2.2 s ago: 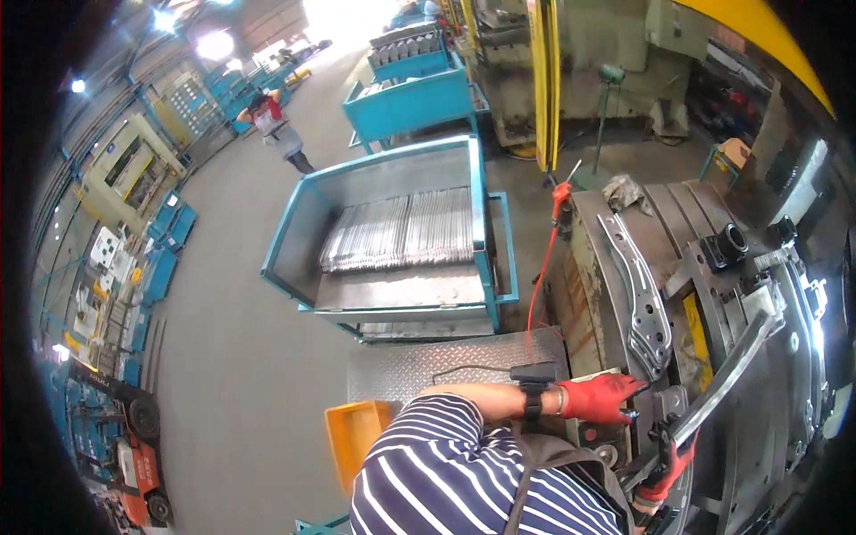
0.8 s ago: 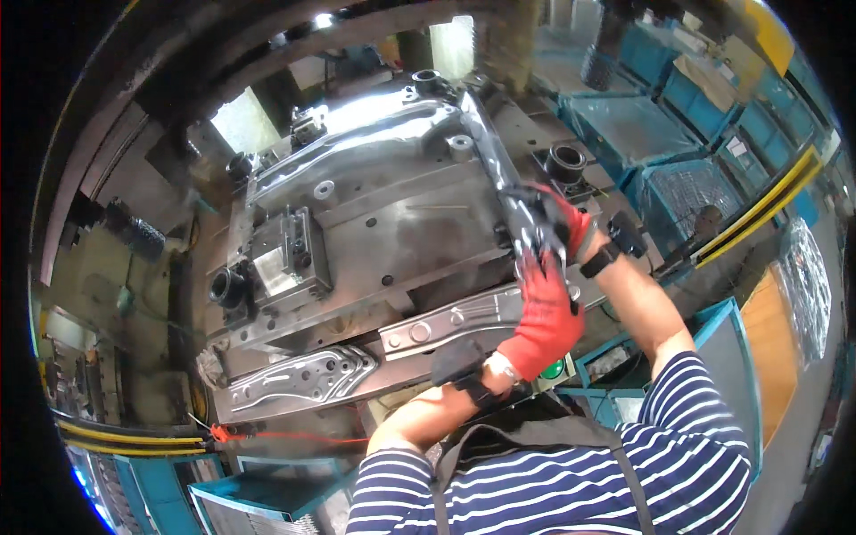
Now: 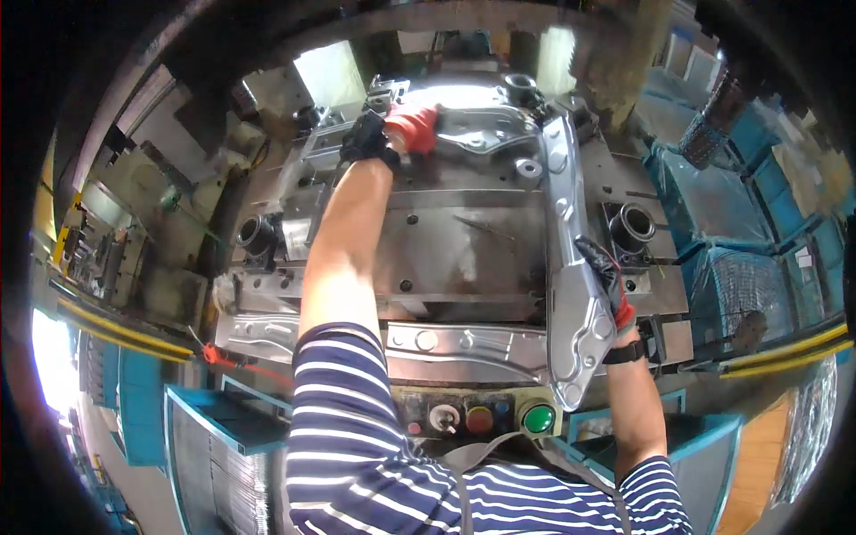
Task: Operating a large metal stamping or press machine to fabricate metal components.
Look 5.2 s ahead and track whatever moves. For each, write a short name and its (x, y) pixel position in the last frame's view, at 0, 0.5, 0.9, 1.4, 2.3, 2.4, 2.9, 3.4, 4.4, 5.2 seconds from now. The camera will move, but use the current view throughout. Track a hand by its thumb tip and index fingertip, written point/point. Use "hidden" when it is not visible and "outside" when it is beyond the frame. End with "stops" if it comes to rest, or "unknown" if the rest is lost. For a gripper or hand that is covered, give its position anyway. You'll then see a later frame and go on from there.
stamped metal bracket: (572, 261) (596, 263) (566, 299) (497, 180) (398, 139) (418, 143) stops
stamped metal bracket: (435, 131) (349, 274) (279, 357) (291, 346) stops
stamped metal bracket: (481, 348) (481, 348) (481, 348) (481, 348) (481, 348) (481, 348) (481, 348) (481, 348) (488, 345) (563, 272)
left hand: (423, 142)/(434, 108) (342, 270)/(349, 221) (279, 359)/(273, 324) (294, 367)/(266, 344) (365, 409)/(363, 403) (366, 407)/(365, 398) (374, 414)/(363, 392) (382, 410)/(370, 389) (383, 415)/(350, 384) (569, 429)/(551, 316)
right hand: (586, 258)/(572, 241) (626, 275)/(612, 255) (593, 307)/(575, 292) (510, 217)/(515, 165) (420, 166)/(420, 127) (457, 203)/(459, 156) (536, 406)/(560, 387) (541, 404)/(562, 386) (493, 366)/(504, 323) (562, 213)/(538, 210)

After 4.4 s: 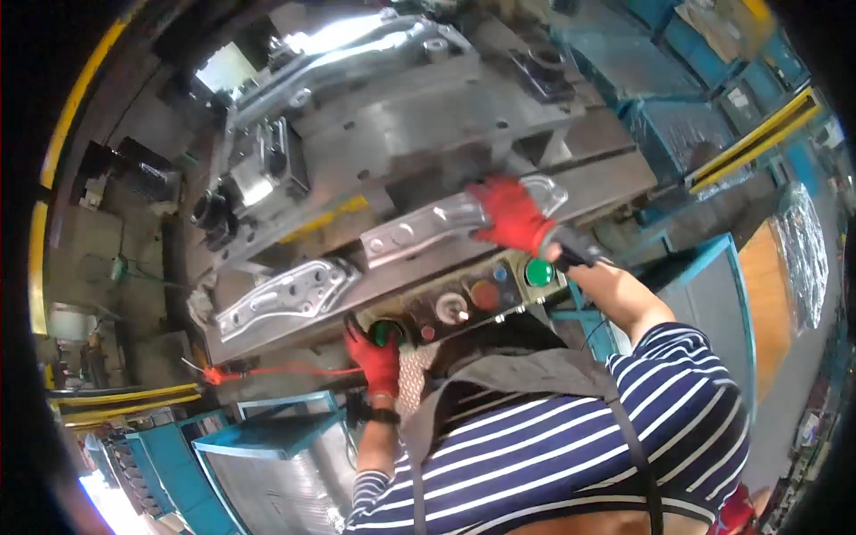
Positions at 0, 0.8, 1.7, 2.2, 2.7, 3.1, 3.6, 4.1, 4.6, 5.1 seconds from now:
stamped metal bracket: (341, 64) (341, 64) (328, 57) (316, 50) (266, 294) (307, 356) (284, 281) (279, 294) stops
stamped metal bracket: (465, 217) (506, 102) (492, 101) (501, 108) (530, 77) (526, 87) (543, 87) (375, 37) (331, 67) (344, 62)
left hand: (394, 331)/(350, 313) (573, 217)/(508, 125) (364, 50)/(356, 30) (339, 48)/(339, 20) (276, 277)/(254, 246) (322, 356)/(294, 322) (291, 278)/(283, 257) (346, 355)/(313, 340) (368, 398)/(337, 393) (391, 337)/(367, 327)
right hand: (478, 230)/(472, 185) (485, 55)/(465, 64) (482, 58)/(466, 69) (492, 59)/(473, 66) (490, 43)/(476, 42) (494, 40)/(480, 39) (567, 54)/(556, 54) (381, 55)/(366, 27) (310, 86)/(296, 73) (429, 90)/(422, 52)

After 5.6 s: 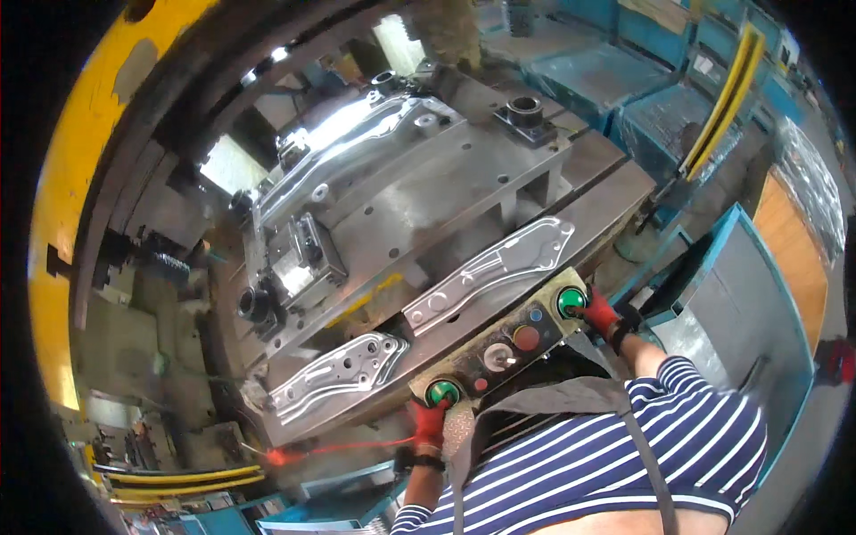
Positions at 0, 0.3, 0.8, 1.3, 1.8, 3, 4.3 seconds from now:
stamped metal bracket: (348, 150) (348, 150) (348, 150) (348, 150) (348, 150) (337, 154) (337, 366)
stamped metal bracket: (492, 270) (492, 270) (492, 270) (492, 270) (494, 271) (488, 156) (499, 152)
left hand: (446, 401)/(421, 386) (451, 392)/(428, 378) (449, 392)/(423, 379) (442, 399)/(423, 389) (472, 374)/(443, 350) (388, 148)/(350, 115) (324, 366)/(315, 346)
right hand: (573, 305)/(582, 286) (578, 302)/(589, 285) (574, 303)/(584, 287) (557, 285)/(566, 242) (494, 285)/(461, 271) (463, 125)/(452, 134) (481, 110)/(469, 115)

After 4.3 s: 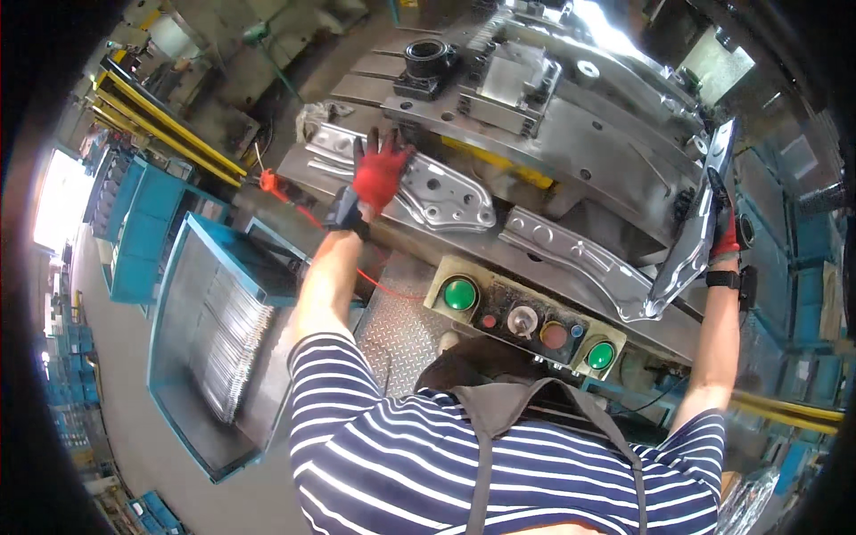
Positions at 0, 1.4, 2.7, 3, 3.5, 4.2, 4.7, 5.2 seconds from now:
stamped metal bracket: (401, 177) (446, 188) stops
stamped metal bracket: (695, 221) (609, 71) (609, 71) (609, 71) (609, 71) (609, 71) (609, 71) (608, 61)
stamped metal bracket: (582, 261) (582, 261) (582, 261) (582, 261) (617, 258) (672, 255) (690, 230) (692, 223)
left hand: (395, 166)/(408, 144) (451, 303)/(442, 276) (450, 296)/(441, 268) (446, 300)/(429, 274) (281, 272)/(211, 232) (306, 159)/(279, 114) (513, 133)/(503, 53) (633, 79)/(645, 57)
right hand: (719, 186)/(706, 175) (667, 186)/(696, 158) (590, 347)/(609, 339) (592, 350)/(609, 347) (571, 277)/(580, 233) (657, 272)/(681, 249) (718, 184)/(704, 174) (720, 187)/(702, 182)

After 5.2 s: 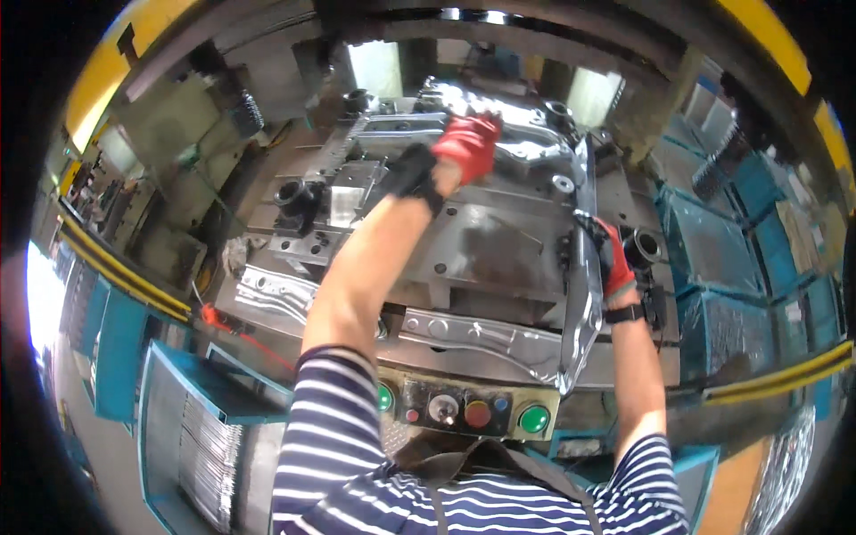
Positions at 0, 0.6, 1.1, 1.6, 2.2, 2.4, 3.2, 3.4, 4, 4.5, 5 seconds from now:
stamped metal bracket: (461, 136) (478, 136) (300, 282) (318, 310) (309, 306) stops
stamped metal bracket: (583, 267) (517, 359) (489, 333) (486, 340) stops
long thin green-handled brush: hidden hidden hidden hidden (671, 267) (676, 270) (638, 219) (497, 170) (414, 157) (421, 161) (419, 149)
left hand: (482, 148)/(491, 118) (453, 138)/(478, 107) (272, 294)/(287, 248) (286, 311)/(288, 279) (276, 325)/(267, 291) (284, 330)/(271, 298) (311, 344)/(284, 324) (318, 351)/(284, 335) (299, 395)/(271, 385) (307, 391)/(282, 377) (315, 389)/(290, 377)
right hand: (599, 219)/(578, 224) (532, 396)/(531, 355) (478, 358)/(469, 329) (585, 346)/(595, 332) (658, 266)/(660, 263) (670, 270)/(667, 268) (698, 301)/(684, 280) (563, 195)/(554, 178) (464, 169)/(462, 159) (462, 173)/(461, 163) (456, 156)/(458, 147)

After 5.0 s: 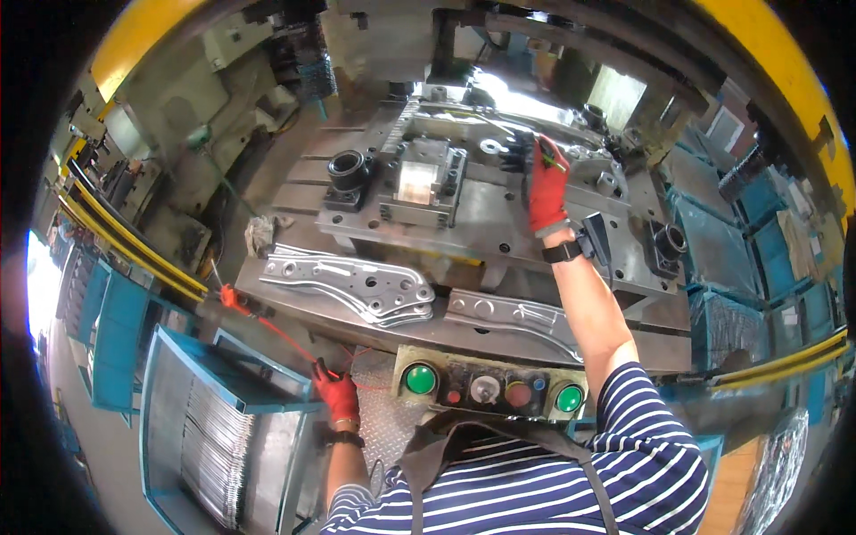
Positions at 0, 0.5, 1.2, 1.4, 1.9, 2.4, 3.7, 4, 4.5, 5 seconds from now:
stamped metal bracket: (515, 318) (515, 318) (515, 318) (515, 318) (515, 318) (550, 326) (524, 135) stops
long thin green-handled brush: (506, 131) (536, 128) (678, 257) (679, 270) (691, 282) stops
left hand: (346, 372)/(320, 359) (351, 370)/(328, 352) (368, 365)/(357, 340) (377, 357)/(367, 334) (377, 374)/(358, 355) (376, 384)/(355, 363) (417, 378)/(406, 356) (414, 377)/(407, 351) (417, 378)/(404, 355) (415, 378)/(398, 352)
right hand: (530, 143)/(530, 135) (547, 157)/(553, 142) (683, 265)/(680, 262) (686, 279)/(679, 274) (552, 346)/(569, 312) (561, 352)/(564, 320) (609, 301)/(626, 272) (565, 401)/(580, 392) (561, 396)/(583, 389) (561, 395)/(582, 388)

